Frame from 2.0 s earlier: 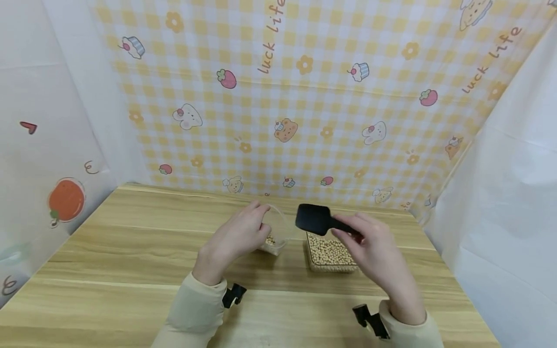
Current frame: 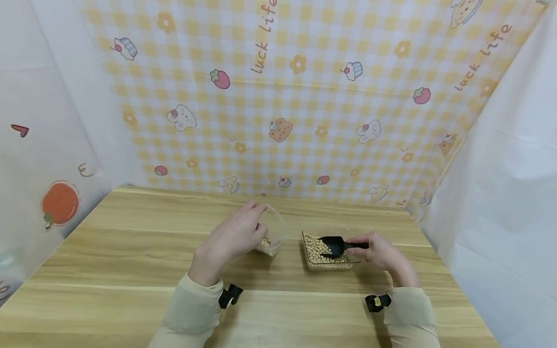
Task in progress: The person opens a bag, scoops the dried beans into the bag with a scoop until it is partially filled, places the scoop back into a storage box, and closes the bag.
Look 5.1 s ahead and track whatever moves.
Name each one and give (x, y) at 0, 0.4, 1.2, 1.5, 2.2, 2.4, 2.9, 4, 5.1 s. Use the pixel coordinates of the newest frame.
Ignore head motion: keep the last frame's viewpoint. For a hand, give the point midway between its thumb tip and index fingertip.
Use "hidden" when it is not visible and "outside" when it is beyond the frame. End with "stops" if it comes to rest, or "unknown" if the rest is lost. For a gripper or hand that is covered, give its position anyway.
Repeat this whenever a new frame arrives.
black plastic scoop: (338, 246) (336, 246) (336, 246) (337, 245) (339, 242) (342, 239) (347, 223) (292, 227) (292, 226)
right hand: (345, 250) (342, 249) (344, 248) (348, 247) (351, 246) (354, 243) (360, 227) (303, 230) (298, 234)

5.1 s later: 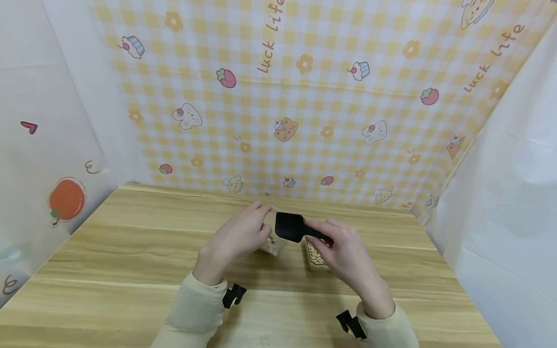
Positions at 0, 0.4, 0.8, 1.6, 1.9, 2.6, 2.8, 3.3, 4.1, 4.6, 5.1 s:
black plastic scoop: (297, 227) (306, 223) (325, 217) (359, 235) (361, 241) (343, 246) (339, 247) (335, 245) (334, 243) (335, 242) (343, 234)
right hand: (303, 235) (315, 230) (336, 224) (365, 237) (366, 242) (351, 248) (346, 249) (341, 246) (339, 245) (344, 244) (354, 238)

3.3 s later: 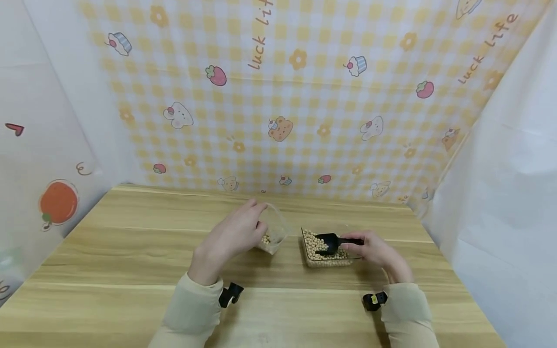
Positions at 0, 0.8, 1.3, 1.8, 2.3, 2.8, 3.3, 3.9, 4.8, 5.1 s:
black plastic scoop: (333, 243) (332, 241) (333, 240) (340, 232) (342, 217) (311, 214) (287, 223) (283, 223) (331, 214) (349, 230)
right hand: (339, 244) (337, 243) (342, 242) (352, 235) (354, 221) (325, 218) (294, 227) (288, 231) (342, 217) (356, 230)

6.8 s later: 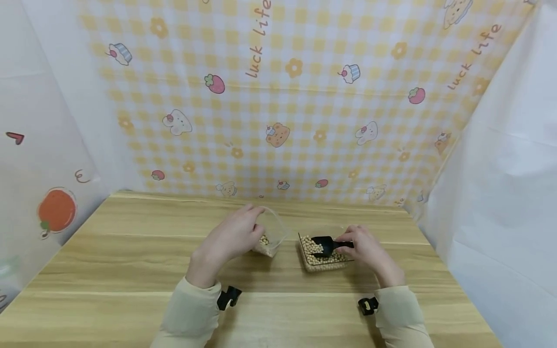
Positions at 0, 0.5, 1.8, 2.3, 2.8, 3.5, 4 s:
black plastic scoop: (328, 246) (325, 242) (303, 218) (279, 218) (276, 219) (273, 215) (313, 212)
right hand: (334, 248) (335, 246) (328, 229) (301, 232) (293, 238) (305, 232) (340, 225)

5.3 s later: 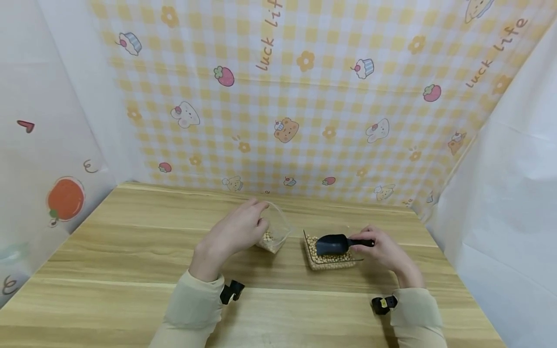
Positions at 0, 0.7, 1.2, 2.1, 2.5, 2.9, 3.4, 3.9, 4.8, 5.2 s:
clear zip bag with beans: (273, 230) (274, 230) (275, 231) (271, 225) (267, 241) (266, 246) (267, 247) (267, 248) (265, 251) (263, 252)
left hand: (263, 212) (263, 212) (263, 212) (250, 232) (244, 222) (249, 222) (257, 227) (249, 225) stops
right hand: (349, 246) (352, 228) (294, 233) (291, 228) (290, 223) (284, 224) (282, 228) (274, 225) (247, 225) (247, 226)

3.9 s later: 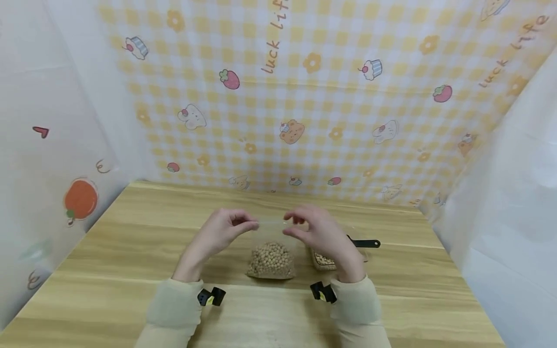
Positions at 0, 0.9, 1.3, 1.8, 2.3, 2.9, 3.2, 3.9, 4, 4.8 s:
right hand: (279, 229) (252, 229) (252, 230) (259, 232) (266, 231) (270, 235) (273, 235) (274, 237) (275, 236) (284, 235)

